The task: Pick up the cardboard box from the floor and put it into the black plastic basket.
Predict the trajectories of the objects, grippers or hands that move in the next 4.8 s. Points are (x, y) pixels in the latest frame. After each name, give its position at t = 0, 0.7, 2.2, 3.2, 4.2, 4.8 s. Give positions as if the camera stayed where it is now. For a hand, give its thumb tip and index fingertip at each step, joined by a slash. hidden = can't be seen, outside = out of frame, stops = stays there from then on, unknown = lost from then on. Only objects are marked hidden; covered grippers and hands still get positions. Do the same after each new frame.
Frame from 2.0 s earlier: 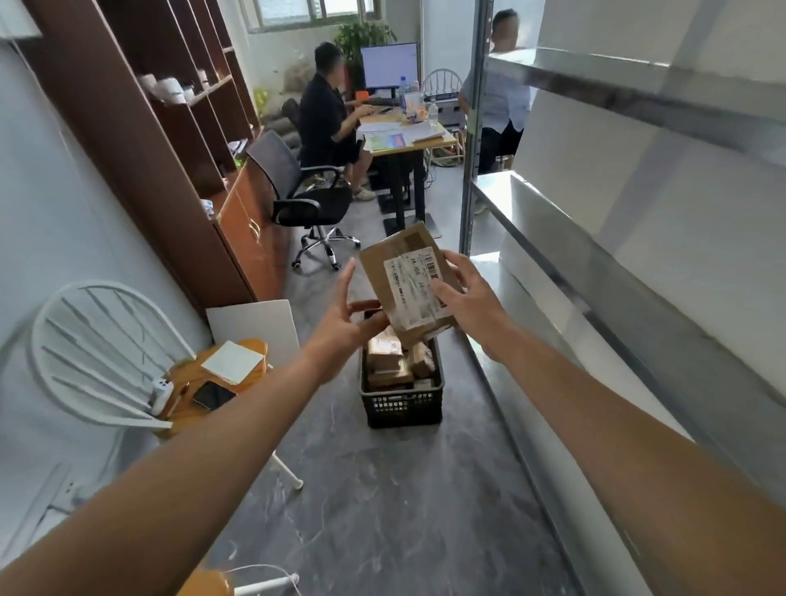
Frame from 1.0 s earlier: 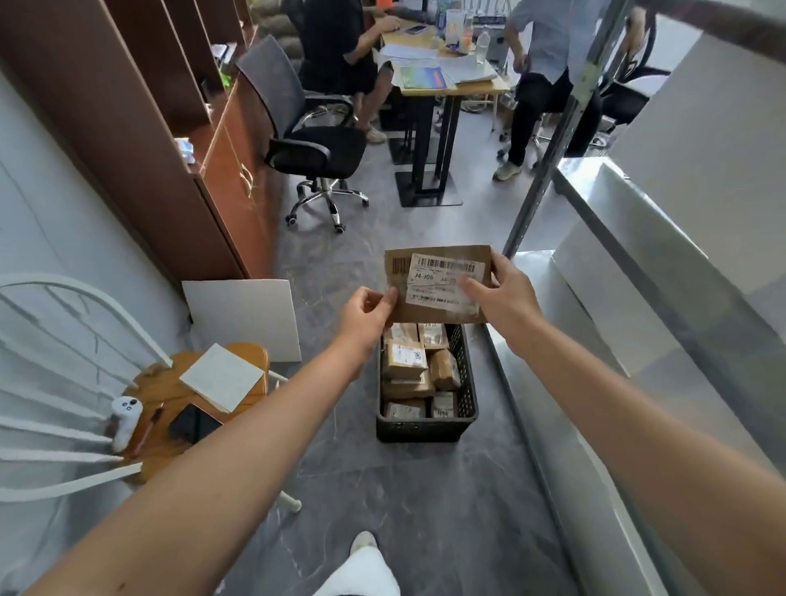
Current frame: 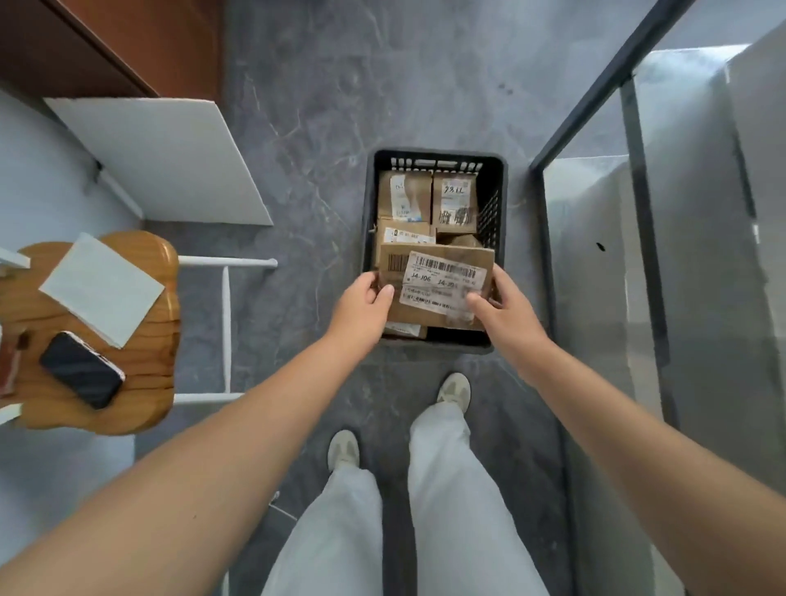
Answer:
flat cardboard box with barcode label: (435, 285) (410, 315) hidden hidden hidden hidden
left hand: (388, 286)/(390, 281) (384, 312)/(379, 316) unknown
right hand: (471, 295)/(471, 262) (426, 317)/(427, 301) unknown

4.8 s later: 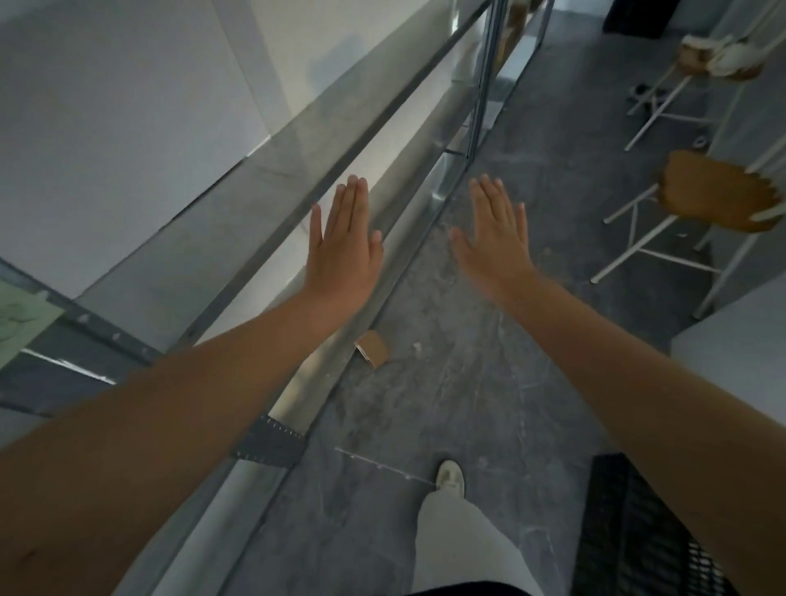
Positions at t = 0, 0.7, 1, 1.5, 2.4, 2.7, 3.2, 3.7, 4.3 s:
small cardboard box with handwritten Chinese label: (372, 349) (372, 349) (372, 349) (374, 346) (414, 190) (349, 188) outside hidden hidden
left hand: (372, 230)/(357, 179) (373, 367)/(367, 347) (361, 374)/(356, 357) (364, 334)/(363, 335) (384, 179)/(381, 192) (320, 215)/(300, 198) outside unknown
right hand: (457, 225)/(480, 177) (441, 365)/(449, 350) (411, 375)/(416, 372) (385, 348)/(384, 356) (447, 187)/(438, 187) (392, 191)/(386, 173) outside unknown

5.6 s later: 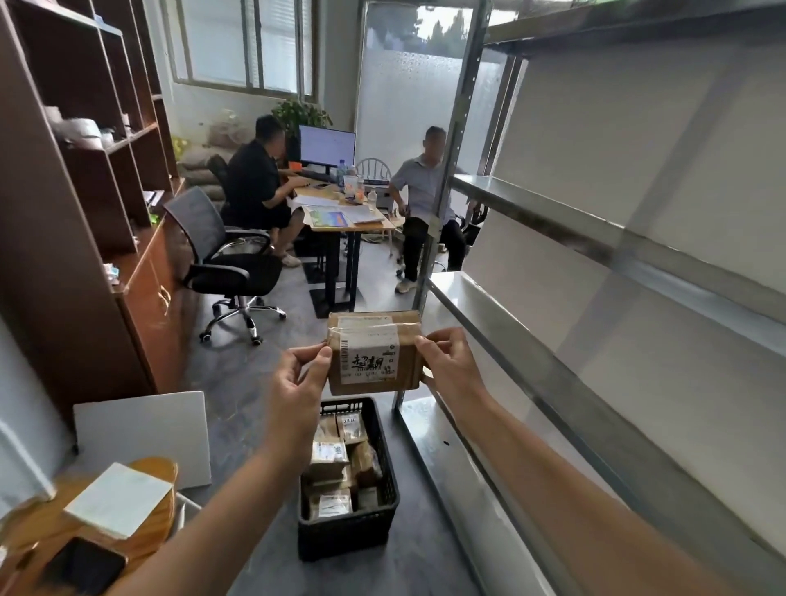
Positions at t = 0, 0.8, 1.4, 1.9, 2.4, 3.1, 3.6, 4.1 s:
small cardboard box with handwritten Chinese label: (375, 351) (373, 292) (372, 293) (341, 272) (352, 296) (378, 387) (373, 453) (372, 483)
left hand: (326, 353)/(332, 352) (342, 291)/(341, 293) (345, 289)/(345, 292) (316, 277)/(316, 278) (339, 303)/(316, 292) (371, 393)/(368, 385) (367, 457)/(365, 445) (368, 479)/(363, 474)
right hand: (419, 337)/(425, 343) (399, 283)/(404, 286) (396, 284)/(400, 288) (363, 261)/(368, 264) (367, 287)/(370, 284) (386, 385)/(387, 377) (377, 454)/(378, 439) (377, 480)/(372, 469)

